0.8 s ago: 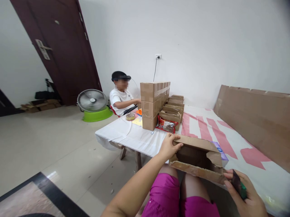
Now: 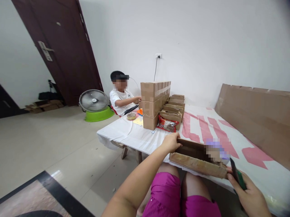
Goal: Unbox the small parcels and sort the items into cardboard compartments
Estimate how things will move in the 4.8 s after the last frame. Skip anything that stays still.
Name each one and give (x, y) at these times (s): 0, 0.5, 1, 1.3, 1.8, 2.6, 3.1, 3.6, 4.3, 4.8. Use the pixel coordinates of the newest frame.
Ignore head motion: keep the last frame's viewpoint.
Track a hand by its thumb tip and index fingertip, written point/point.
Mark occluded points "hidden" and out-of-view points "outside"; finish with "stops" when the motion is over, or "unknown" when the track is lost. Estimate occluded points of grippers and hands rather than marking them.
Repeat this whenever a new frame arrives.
open cardboard box with torn flaps: (198, 158) (196, 156) (194, 156) (195, 157) (192, 154) (191, 155) (191, 151) (185, 146) (177, 130) (177, 130)
green utility knife: (238, 175) (231, 164) (225, 159) (224, 165) (217, 165) (216, 167) (217, 166) (207, 154) (230, 151) (239, 167)
left hand: (181, 146)/(180, 140) (180, 143)/(179, 138) (182, 143)/(179, 137) (184, 138)/(180, 135) (189, 148)/(182, 146) (185, 152)/(183, 134) (168, 137)/(169, 134) (162, 149)/(163, 144) (174, 150)/(174, 144) (175, 150)/(175, 148)
right hand: (229, 175)/(227, 169) (222, 163)/(221, 161) (215, 164)/(217, 160) (213, 167)/(219, 160) (211, 165)/(211, 156) (211, 167)/(211, 157) (211, 167)/(212, 157) (202, 155)/(203, 148) (220, 151)/(221, 146) (237, 163)/(239, 158)

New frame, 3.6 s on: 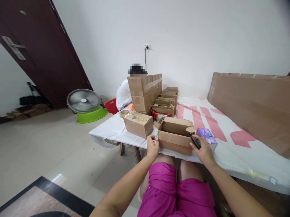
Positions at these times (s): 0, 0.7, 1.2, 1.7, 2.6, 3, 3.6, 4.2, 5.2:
open cardboard box with torn flaps: (175, 136) (168, 122) (168, 122) (168, 122) (168, 122) (168, 122) (168, 122) (168, 119) (168, 115)
green utility knife: (195, 141) (214, 137) (224, 150) (229, 154) stops
purple tissue pack: (207, 139) (207, 139) (207, 139) (206, 140) (206, 108) (213, 135) (164, 135) (165, 134) (165, 125)
left hand: (155, 141)/(156, 137) (167, 141)/(167, 136) (168, 141)/(168, 140) (169, 142)/(169, 140) (199, 113)/(195, 106) (208, 144)/(204, 129) (159, 141)/(154, 131) (161, 140)/(157, 129) (165, 130)/(168, 122)
right hand: (192, 143)/(192, 136) (208, 137)/(209, 132) (224, 146)/(226, 142) (202, 147)/(212, 139) (209, 115)/(207, 109) (211, 142)/(206, 135) (193, 154)/(189, 148) (177, 132)/(180, 125) (178, 136)/(177, 132)

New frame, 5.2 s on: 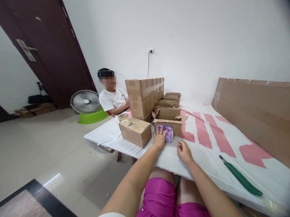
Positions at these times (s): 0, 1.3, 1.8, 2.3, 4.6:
open cardboard box with torn flaps: (169, 122) (167, 117) stops
purple tissue pack: (165, 133) (164, 126) stops
small taped cardboard parcel: (135, 131) (135, 131) (140, 135) (172, 148) (185, 148)
left hand: (165, 140)/(168, 130) (161, 121)/(159, 114) (128, 127)/(127, 129) (156, 139)/(153, 143) (166, 138)/(170, 136)
right hand: (179, 147)/(178, 143) (178, 147)/(176, 146) (176, 146)/(176, 147) (189, 146)/(183, 145) unknown

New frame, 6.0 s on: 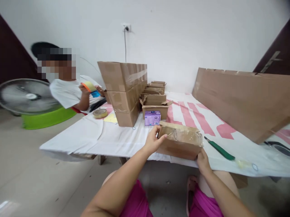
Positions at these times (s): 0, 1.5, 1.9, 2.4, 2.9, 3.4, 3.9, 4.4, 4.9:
green utility knife: (220, 149) (184, 123) (188, 124) (196, 128) (222, 131) (208, 149) (213, 155) stops
left hand: (166, 134)/(162, 132) (164, 135)/(166, 132) (164, 135)/(166, 132) (164, 135)/(166, 133) (164, 136)/(160, 124) (167, 141)/(165, 139) (168, 140)/(168, 131) (166, 142)/(167, 131) (166, 142)/(167, 131)
right hand: (197, 149)/(194, 145) (187, 126)/(185, 126) (191, 127)/(187, 127) (198, 131)/(196, 131) (219, 135)/(218, 134) (205, 150)/(203, 146) (196, 126)/(194, 124) (176, 129)/(177, 131) (180, 129)/(180, 131)

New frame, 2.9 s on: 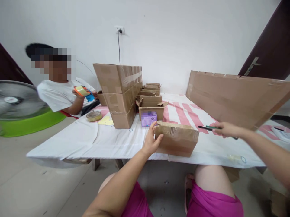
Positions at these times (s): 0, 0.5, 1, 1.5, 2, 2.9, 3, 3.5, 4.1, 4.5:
green utility knife: (214, 128) (202, 145) (207, 151) stops
left hand: (161, 134)/(158, 123) (165, 139)/(163, 138) (165, 138)/(165, 130) (164, 141)/(164, 130) (164, 141)/(164, 130) (164, 140)/(164, 131) (164, 139)/(163, 131) (163, 138)/(163, 132) stops
right hand: (211, 131)/(210, 131) (199, 147)/(198, 143) (191, 124)/(189, 123) (172, 128)/(174, 130) (176, 127)/(177, 130) (172, 128)/(174, 129) (173, 127)/(174, 129) (177, 127)/(177, 128) (206, 128)/(206, 131) (241, 148)/(239, 150)

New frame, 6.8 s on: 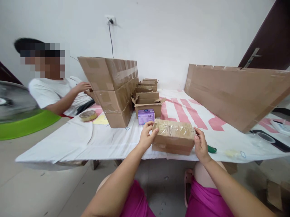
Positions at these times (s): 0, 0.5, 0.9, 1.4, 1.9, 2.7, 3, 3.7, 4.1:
green utility knife: (211, 149) (211, 149) (202, 144) (206, 141) (183, 150) (177, 149) (176, 149) (174, 148) (174, 151)
left hand: (158, 128)/(156, 133) (157, 129)/(158, 128) (157, 129)/(154, 121) (155, 126)/(156, 122) (162, 135)/(160, 124) (162, 137)/(160, 127) stops
right hand: (196, 137)/(194, 128) (196, 137)/(193, 131) (201, 145)/(201, 140) (208, 145)/(208, 139) (188, 159)/(183, 146) (180, 158)/(176, 145) (180, 157)/(176, 144) (176, 157)/(173, 142) (176, 159)/(174, 145)

